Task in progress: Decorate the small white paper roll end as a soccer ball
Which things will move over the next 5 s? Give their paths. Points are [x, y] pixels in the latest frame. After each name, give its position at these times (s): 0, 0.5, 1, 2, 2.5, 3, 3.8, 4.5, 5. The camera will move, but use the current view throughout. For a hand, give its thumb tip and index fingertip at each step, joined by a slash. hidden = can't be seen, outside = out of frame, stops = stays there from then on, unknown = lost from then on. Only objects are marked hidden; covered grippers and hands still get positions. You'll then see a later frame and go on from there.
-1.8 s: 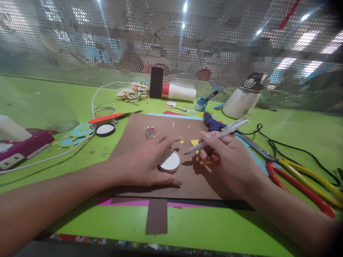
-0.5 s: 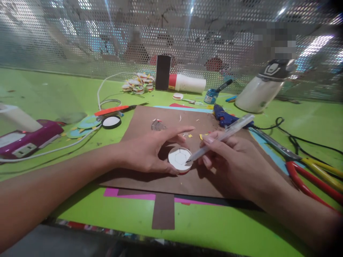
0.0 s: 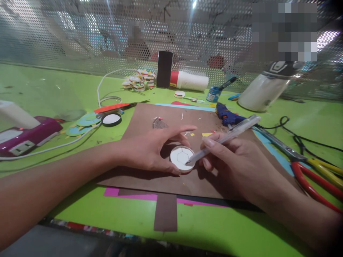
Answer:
left hand: [181, 172]/[198, 129] [182, 173]/[199, 131] [182, 173]/[199, 132] [182, 173]/[197, 133] [181, 172]/[198, 133] [182, 173]/[198, 133] [182, 173]/[198, 134] [182, 173]/[198, 133] [184, 183]/[197, 134]
right hand: [202, 139]/[204, 158] [200, 139]/[205, 165] [199, 139]/[205, 166] [198, 139]/[205, 166] [198, 141]/[207, 170] [199, 138]/[204, 164] [199, 138]/[204, 163] [203, 135]/[208, 159] [204, 132]/[208, 159]

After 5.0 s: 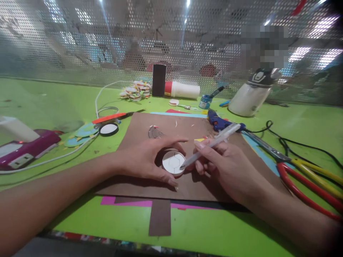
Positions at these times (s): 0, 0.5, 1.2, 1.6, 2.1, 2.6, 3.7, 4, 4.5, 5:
left hand: [178, 189]/[189, 141] [176, 175]/[190, 138] [178, 180]/[189, 139] [176, 179]/[189, 139] [176, 178]/[190, 139] [175, 178]/[190, 139] [176, 179]/[190, 139] [175, 178]/[189, 140] [177, 180]/[189, 139] [175, 180]/[191, 142]
right hand: [192, 140]/[198, 164] [197, 136]/[202, 157] [192, 143]/[197, 163] [192, 145]/[194, 160] [189, 146]/[193, 164] [188, 146]/[195, 170] [188, 146]/[196, 173] [187, 147]/[195, 174] [193, 142]/[195, 163] [196, 138]/[199, 159]

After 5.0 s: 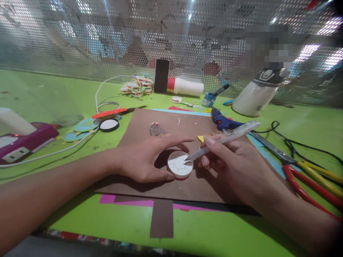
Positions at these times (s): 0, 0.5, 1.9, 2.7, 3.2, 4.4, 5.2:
translucent grey pen: [222, 141] [222, 141] [222, 142] [218, 146] stops
right hand: [202, 137]/[203, 158] [203, 136]/[205, 158] [201, 138]/[206, 160] [195, 146]/[201, 163] [194, 144]/[198, 161] [193, 145]/[202, 174] [193, 145]/[200, 169]

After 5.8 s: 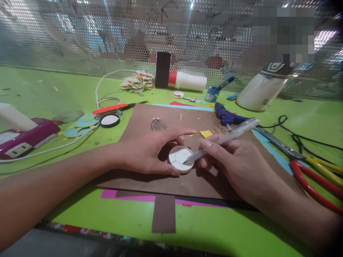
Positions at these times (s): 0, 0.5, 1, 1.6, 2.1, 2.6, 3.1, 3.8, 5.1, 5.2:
translucent grey pen: [222, 141] [220, 142] [221, 141] [219, 144] [221, 140] [228, 135] [222, 140] [223, 139] [221, 140] [220, 140]
left hand: [181, 173]/[197, 132] [179, 173]/[196, 132] [181, 173]/[196, 132] [179, 173]/[197, 134] [179, 172]/[195, 134] [180, 181]/[190, 143] [186, 174]/[194, 133] [184, 175]/[194, 128] [180, 174]/[194, 127] [180, 174]/[193, 126]
right hand: [196, 139]/[203, 162] [195, 141]/[204, 169] [196, 138]/[204, 164] [194, 143]/[204, 169] [199, 139]/[201, 159] [205, 131]/[209, 153] [203, 133]/[209, 159] [200, 137]/[207, 158] [196, 138]/[203, 161] [196, 138]/[203, 160]

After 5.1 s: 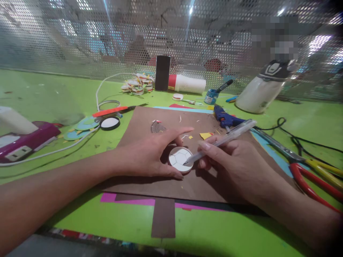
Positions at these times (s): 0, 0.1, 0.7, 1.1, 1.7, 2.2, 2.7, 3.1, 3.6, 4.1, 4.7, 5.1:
right hand: [195, 141]/[203, 164] [195, 141]/[202, 163] [199, 140]/[203, 160] [197, 141]/[202, 162] [195, 141]/[203, 166] [198, 141]/[204, 165] [195, 142]/[203, 167] [196, 143]/[204, 169] [196, 141]/[202, 164] [194, 145]/[205, 172] [195, 144]/[203, 169] [194, 146]/[204, 172]

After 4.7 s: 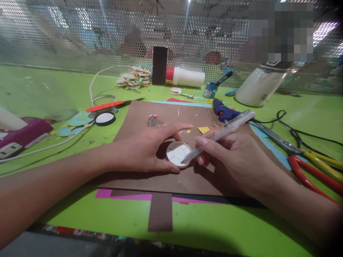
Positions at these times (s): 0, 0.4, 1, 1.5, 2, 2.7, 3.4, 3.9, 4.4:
translucent grey pen: [219, 138] [218, 139] [230, 127] [230, 126] [230, 128] [223, 133] [218, 135] stops
left hand: [177, 169]/[193, 127] [177, 169]/[195, 126] [182, 178]/[196, 131] [181, 168]/[195, 128] [183, 191]/[192, 128] [178, 183]/[191, 128] [177, 168]/[193, 126] stops
right hand: [193, 138]/[201, 163] [192, 140]/[202, 166] [206, 123]/[208, 141] [208, 122]/[211, 141] [204, 123]/[210, 142] [200, 130]/[209, 156] [196, 134]/[199, 154] [194, 135]/[200, 158] [193, 135]/[200, 159]

